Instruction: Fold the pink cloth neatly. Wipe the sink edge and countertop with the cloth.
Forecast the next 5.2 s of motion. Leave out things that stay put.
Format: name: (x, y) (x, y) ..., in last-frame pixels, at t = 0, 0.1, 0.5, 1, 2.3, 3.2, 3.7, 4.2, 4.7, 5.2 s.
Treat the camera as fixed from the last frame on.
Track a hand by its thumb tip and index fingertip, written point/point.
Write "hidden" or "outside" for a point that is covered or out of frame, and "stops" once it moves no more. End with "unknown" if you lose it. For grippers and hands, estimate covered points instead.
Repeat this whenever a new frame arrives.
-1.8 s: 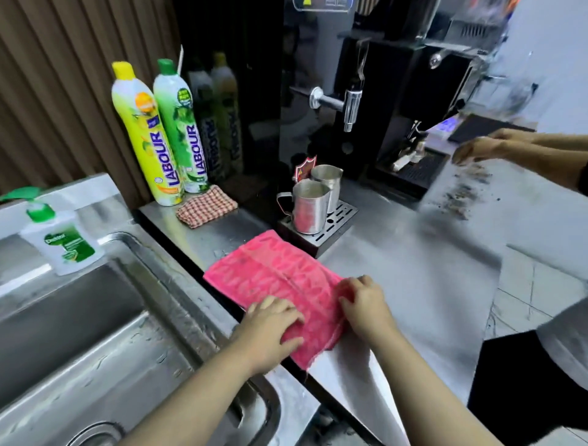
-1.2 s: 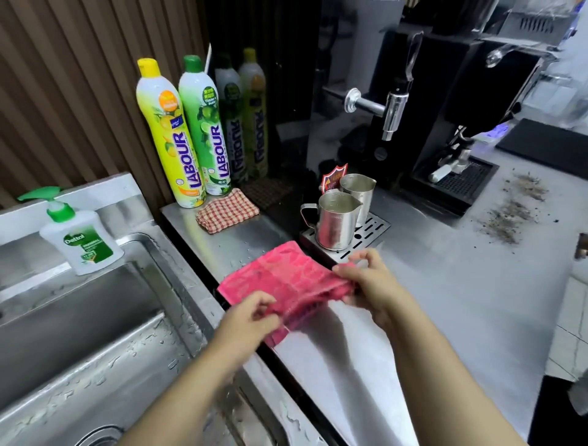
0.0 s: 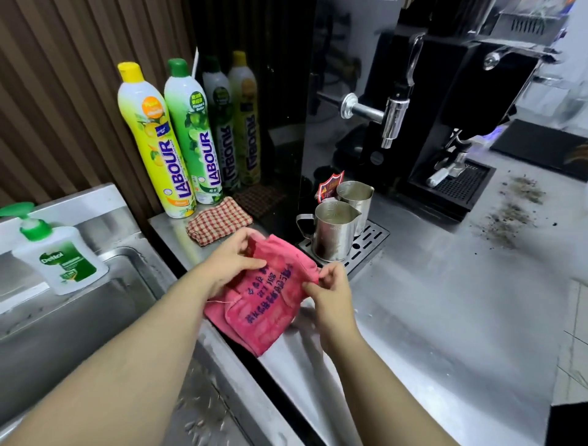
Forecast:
pink cloth: (265, 296) (256, 298) (242, 323) (182, 345) outside outside outside outside outside outside
left hand: (265, 265)/(267, 245) (250, 276)/(255, 253) (212, 287)/(237, 285) (169, 344)/(170, 334) outside outside outside outside outside outside
right hand: (307, 290)/(317, 280) (294, 294)/(303, 270) (274, 316)/(267, 297) (189, 326)/(192, 291) outside outside outside outside outside outside

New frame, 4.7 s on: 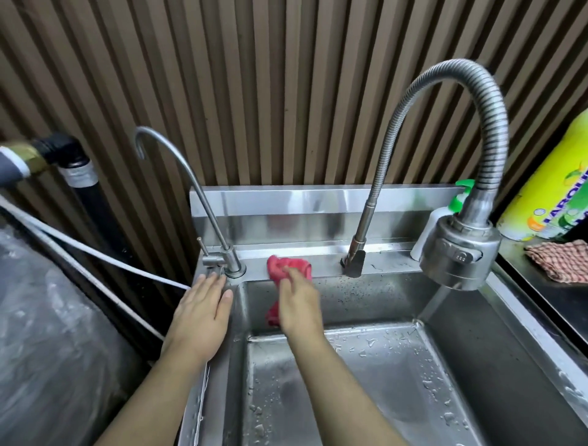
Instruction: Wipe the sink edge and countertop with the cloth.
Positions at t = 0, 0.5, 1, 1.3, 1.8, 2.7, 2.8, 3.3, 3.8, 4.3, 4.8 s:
pink cloth: (288, 280) (309, 212) (224, 213) (256, 224) (226, 215) (373, 229) (371, 230) (305, 257) (324, 267) (312, 262) (271, 288)
left hand: (227, 287)/(222, 268) (225, 285)/(224, 269) (226, 286)/(225, 269) (225, 285)/(226, 269) (226, 286)/(227, 268) (225, 288)/(227, 279) (225, 288)/(227, 279) (222, 290)/(224, 277) (223, 286)/(224, 275) (219, 286)/(223, 272) (211, 349)/(211, 319)
right hand: (278, 273)/(269, 262) (312, 245)/(289, 204) (235, 233)/(210, 225) (271, 245)/(243, 236) (230, 241)/(203, 228) (353, 208)/(381, 226) (341, 217)/(375, 225) (289, 280)/(298, 248) (297, 268)/(317, 248) (271, 267)/(292, 249) (268, 292)/(258, 266)

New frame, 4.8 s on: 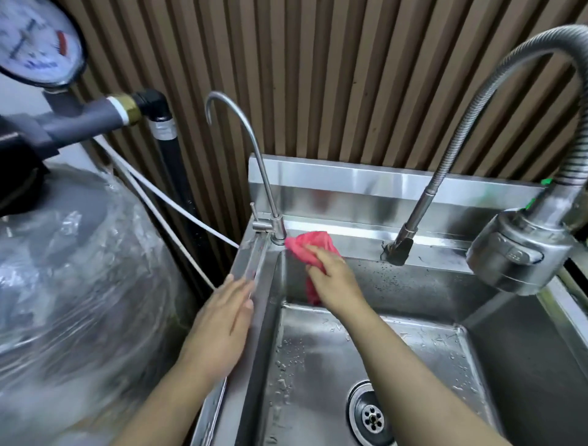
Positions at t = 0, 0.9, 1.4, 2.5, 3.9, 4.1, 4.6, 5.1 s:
pink cloth: (312, 257) (259, 254) (254, 271) (247, 282) (217, 355) (218, 352) (196, 428) outside
left hand: (252, 297)/(254, 274) (243, 338)/(247, 307) (211, 355)/(225, 320) (215, 426)/(227, 379) outside outside outside outside
right hand: (309, 260)/(302, 235) (257, 262)/(242, 243) (247, 282)/(233, 267) (248, 284)/(227, 256) (214, 370)/(194, 343) (210, 380)/(192, 346) outside/(161, 442) outside

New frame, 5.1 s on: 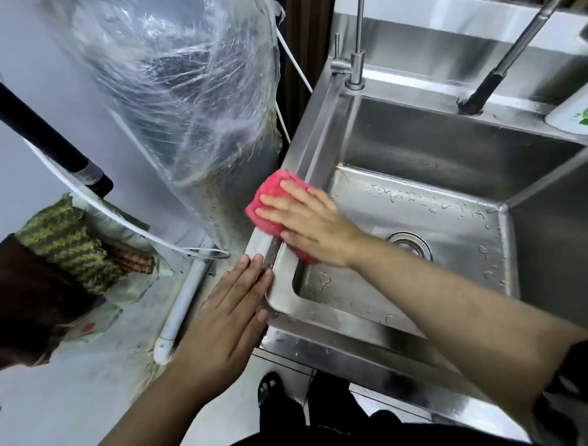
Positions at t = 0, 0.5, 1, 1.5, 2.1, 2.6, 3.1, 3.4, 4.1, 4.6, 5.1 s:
pink cloth: (282, 208) (298, 172) (294, 190) (285, 217) (302, 339) (283, 333) (423, 368) (346, 342) (416, 367) (359, 374) (355, 363)
left hand: (268, 308)/(273, 267) (268, 311)/(273, 269) (260, 334)/(264, 289) (236, 314)/(251, 275) (275, 234)/(303, 223) (274, 234)/(304, 223) (277, 265)/(304, 248) (258, 322)/(285, 302) (259, 322)/(287, 305) (357, 383)/(376, 346) (370, 392)/(371, 341)
right hand: (282, 224)/(260, 201) (291, 188)/(274, 159) (280, 210)/(265, 181) (276, 237)/(263, 203) (257, 345)/(279, 321) (245, 338)/(275, 309) (383, 367)/(408, 348) (298, 337)/(319, 312) (398, 356)/(410, 333) (451, 426)/(449, 388) (445, 414)/(440, 382)

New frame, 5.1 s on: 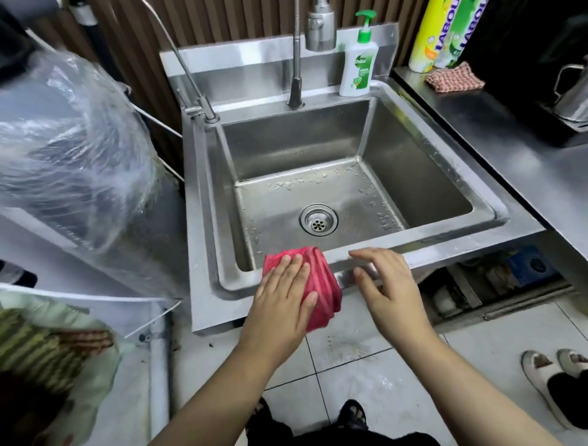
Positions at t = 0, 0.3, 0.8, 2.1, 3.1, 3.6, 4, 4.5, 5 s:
pink cloth: (303, 285) (294, 287) (365, 260) (450, 235) (502, 210) (486, 180) (458, 158) (416, 123) (406, 109)
left hand: (317, 290)/(309, 269) (218, 286)/(228, 269) (215, 301)/(225, 276) (389, 269)/(384, 253) (496, 241)/(475, 231) (505, 238)/(491, 224) (504, 240)/(491, 225) (469, 183)/(468, 171) (465, 195)/(469, 177)
right hand: (358, 270)/(348, 257) (284, 293)/(279, 273) (356, 260)/(361, 247) (442, 241)/(437, 229) (499, 212)/(476, 204) (490, 185)/(457, 172) (452, 161)/(435, 150) (409, 125)/(401, 112) (400, 110)/(393, 98)

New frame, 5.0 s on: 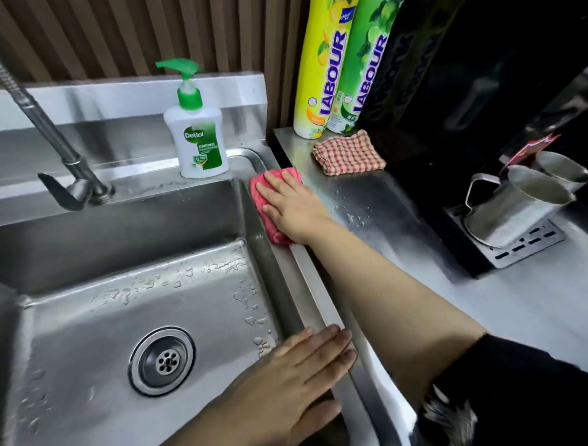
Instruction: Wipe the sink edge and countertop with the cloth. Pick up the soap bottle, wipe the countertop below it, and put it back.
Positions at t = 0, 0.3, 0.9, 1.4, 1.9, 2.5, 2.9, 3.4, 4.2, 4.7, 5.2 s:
pink cloth: (277, 200) (287, 220) (265, 177) (257, 162) (257, 159) (205, 174) (183, 178) (210, 173) (197, 179) (162, 182) (93, 174)
white Dettol soap bottle with green pump: (197, 139) (197, 139) (197, 139) (197, 139) (201, 141) (95, 256) (106, 292) (118, 296) (130, 296) (135, 298) (104, 310)
left hand: (338, 401)/(349, 350) (305, 320)/(319, 283) (295, 261)/(306, 231) (267, 228)/(284, 200) (215, 130)/(187, 114) (140, 260)/(93, 235) (125, 303)/(97, 264) (130, 295)/(107, 269) (145, 298)/(120, 273) (152, 304)/(126, 273) (113, 311)/(93, 289)
right hand: (266, 204)/(259, 181) (275, 227)/(267, 199) (253, 178)/(246, 158) (246, 163)/(239, 142) (240, 165)/(240, 140) (184, 188)/(184, 154) (166, 202)/(162, 160) (186, 191)/(192, 155) (168, 197)/(169, 157) (153, 189)/(138, 170) (85, 160)/(57, 161)

